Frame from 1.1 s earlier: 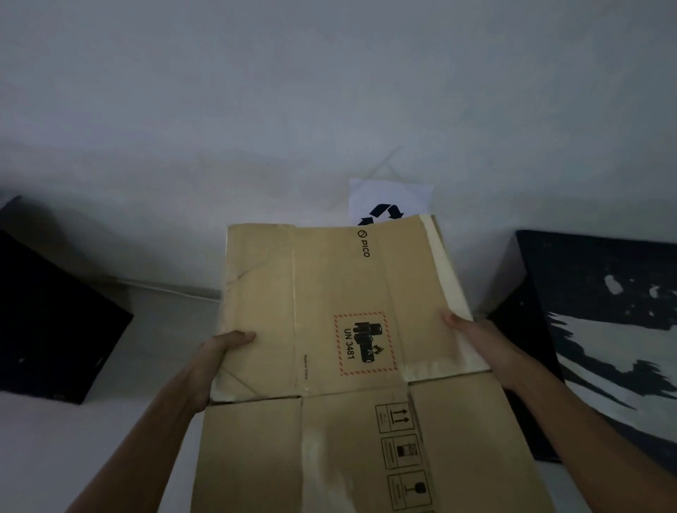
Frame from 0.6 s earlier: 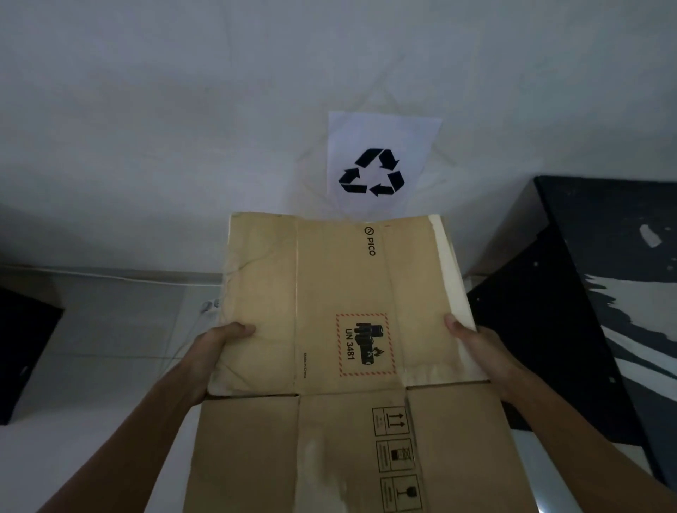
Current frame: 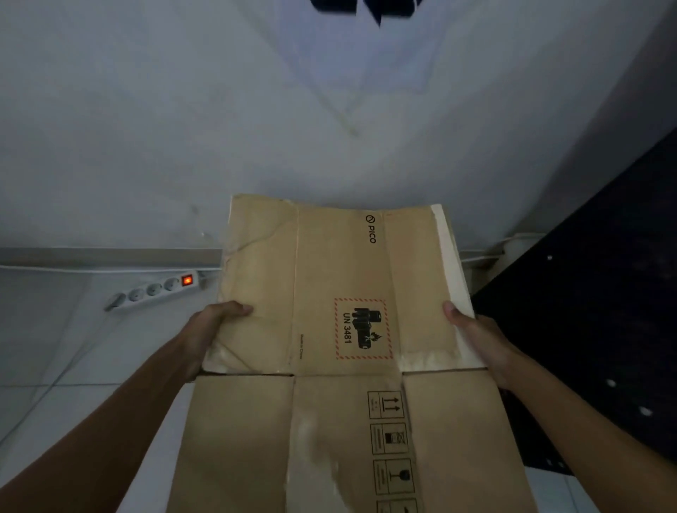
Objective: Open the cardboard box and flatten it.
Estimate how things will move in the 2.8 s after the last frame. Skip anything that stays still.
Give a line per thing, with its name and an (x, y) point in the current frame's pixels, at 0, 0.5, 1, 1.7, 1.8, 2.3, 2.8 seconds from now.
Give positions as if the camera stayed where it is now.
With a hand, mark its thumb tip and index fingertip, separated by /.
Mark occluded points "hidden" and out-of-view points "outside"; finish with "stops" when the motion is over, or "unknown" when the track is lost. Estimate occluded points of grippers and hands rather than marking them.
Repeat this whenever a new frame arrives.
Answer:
left hand: (253, 308)/(252, 310) (289, 337)/(286, 340) (286, 322)/(271, 336) (295, 319)/(260, 323) (291, 316)/(266, 289) (336, 340)/(329, 312) (334, 334)/(327, 307)
right hand: (443, 301)/(437, 314) (421, 336)/(425, 338) (419, 334)/(420, 334) (411, 328)/(434, 306) (388, 332)/(397, 304) (351, 344)/(360, 316) (350, 337)/(359, 310)

